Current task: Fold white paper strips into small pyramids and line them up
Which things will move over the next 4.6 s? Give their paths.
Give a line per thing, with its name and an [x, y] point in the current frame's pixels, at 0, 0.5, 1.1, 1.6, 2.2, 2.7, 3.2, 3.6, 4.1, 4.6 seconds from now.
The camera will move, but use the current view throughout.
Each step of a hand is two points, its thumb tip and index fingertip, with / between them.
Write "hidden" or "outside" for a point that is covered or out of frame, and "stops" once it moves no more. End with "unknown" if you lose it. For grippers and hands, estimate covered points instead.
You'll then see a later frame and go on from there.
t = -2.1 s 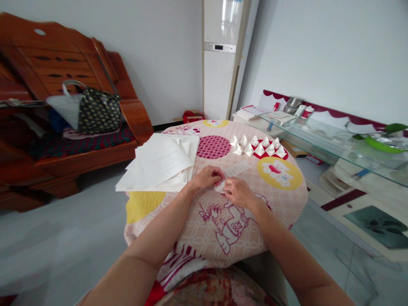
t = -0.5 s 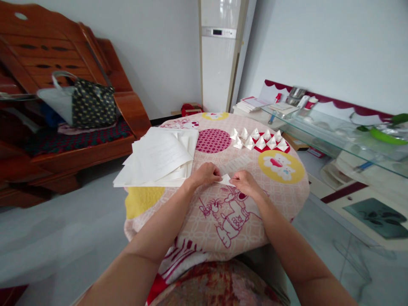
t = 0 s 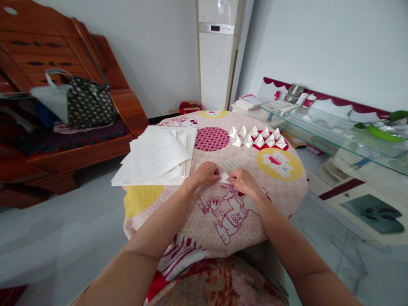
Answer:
small folded white paper: [224, 178] [225, 178] [225, 177] [224, 177] [225, 178] [221, 177] [221, 177] [221, 178] [219, 178] [227, 168]
left hand: [218, 178]/[217, 180] [218, 177]/[217, 179] [218, 177]/[216, 180] [218, 178]/[216, 179] [218, 177]/[217, 179] [217, 177]/[217, 179] [217, 177]/[218, 176] [215, 179]/[217, 175] [214, 175]/[218, 176] [223, 167]/[218, 170]
right hand: [228, 179]/[231, 184] [231, 182]/[234, 185] [233, 182]/[235, 186] [228, 181]/[231, 180] [236, 184]/[233, 181] [225, 180]/[223, 180] [226, 180]/[223, 180] [226, 180]/[223, 180] [224, 180]/[223, 180] [234, 161]/[235, 168]

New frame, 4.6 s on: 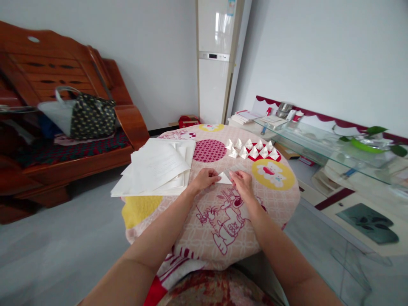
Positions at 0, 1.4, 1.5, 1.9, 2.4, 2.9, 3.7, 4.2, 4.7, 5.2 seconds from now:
right hand: [231, 172]/[231, 178] [223, 182]/[224, 184] [224, 181]/[224, 183] [224, 179]/[224, 182] [226, 177]/[225, 181] [225, 180]/[226, 184] [228, 180]/[224, 181] [227, 179]/[224, 180] [225, 177]/[226, 183] [223, 177]/[225, 183]

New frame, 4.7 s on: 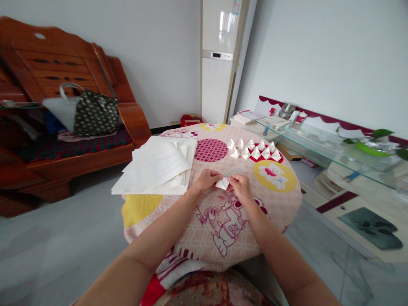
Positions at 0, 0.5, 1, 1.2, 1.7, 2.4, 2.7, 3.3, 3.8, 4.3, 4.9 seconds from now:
small folded white paper: [222, 184] [221, 182] [222, 178] [225, 174] [225, 176] [222, 180] [221, 180] [222, 187] stops
left hand: [224, 177]/[222, 183] [222, 175]/[221, 178] [222, 169]/[221, 176] [228, 175]/[222, 181] [225, 170]/[220, 183] [225, 172]/[219, 181] [223, 169]/[218, 181] [224, 178]/[218, 189] [217, 187]/[221, 189] [218, 195]/[218, 191] [216, 188]/[216, 191]
right hand: [226, 177]/[227, 183] [225, 178]/[226, 183] [222, 183]/[224, 189] [225, 181]/[226, 186] [225, 181]/[228, 186] [221, 183]/[226, 190] [222, 183]/[226, 190] [226, 182]/[229, 190] [225, 187]/[230, 192] [227, 194]/[224, 194] [228, 188]/[228, 193]

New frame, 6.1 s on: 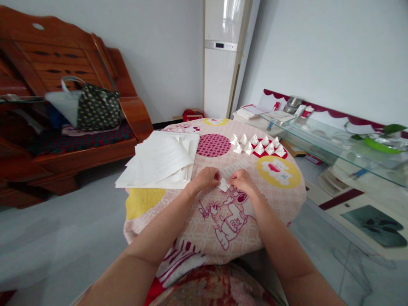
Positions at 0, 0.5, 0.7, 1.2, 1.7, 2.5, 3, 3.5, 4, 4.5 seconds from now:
small folded white paper: [224, 184] [223, 186] [224, 186] [224, 186] [223, 185] [222, 185] [228, 169] [229, 172] [227, 174] [225, 186]
left hand: [217, 183]/[218, 182] [217, 182]/[225, 182] [217, 182]/[225, 182] [220, 182]/[225, 182] [217, 184]/[223, 180] [220, 178]/[221, 180] [224, 170]/[223, 167] [228, 178]/[225, 175] [220, 175]/[222, 175] [218, 187]/[221, 187]
right hand: [228, 183]/[230, 185] [227, 183]/[229, 184] [231, 184]/[230, 184] [227, 184]/[230, 184] [228, 184]/[230, 184] [228, 182]/[230, 182] [228, 177]/[228, 181] [231, 175]/[233, 180] [232, 177]/[233, 180] [228, 189]/[230, 194]

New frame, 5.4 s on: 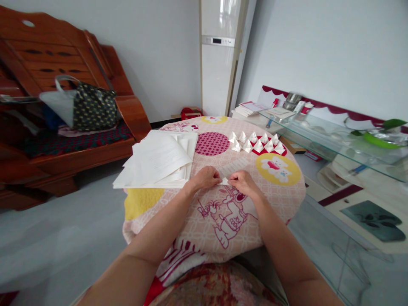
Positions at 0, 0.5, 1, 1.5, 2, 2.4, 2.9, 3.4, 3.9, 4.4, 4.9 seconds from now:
small folded white paper: [224, 181] [225, 181] [225, 181] [226, 181] [226, 181] [227, 181] [225, 181] [225, 181] [227, 174] stops
left hand: [219, 181]/[218, 185] [218, 180]/[217, 183] [219, 180]/[216, 181] [222, 181]/[218, 181] [221, 182]/[218, 181] [221, 182]/[218, 181] [218, 182]/[218, 182] [220, 180]/[219, 181] [224, 178]/[223, 175] [227, 175]/[219, 180] [229, 172]/[222, 180]

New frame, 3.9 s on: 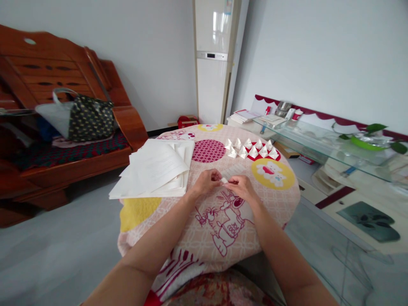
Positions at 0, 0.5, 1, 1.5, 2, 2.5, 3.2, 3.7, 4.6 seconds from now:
left hand: [221, 184]/[220, 181] [224, 182]/[217, 186] [226, 179]/[219, 187] [227, 178]/[220, 184] [225, 177]/[218, 183] [224, 174]/[220, 177] [224, 181]/[222, 177] [223, 183]/[224, 179] [221, 182]/[222, 182]
right hand: [226, 185]/[230, 189] [227, 182]/[230, 188] [227, 181]/[231, 190] [226, 179]/[229, 187] [226, 179]/[227, 187] [226, 182]/[222, 174] [227, 178]/[224, 179] [227, 180]/[225, 180] [226, 181]/[223, 184]

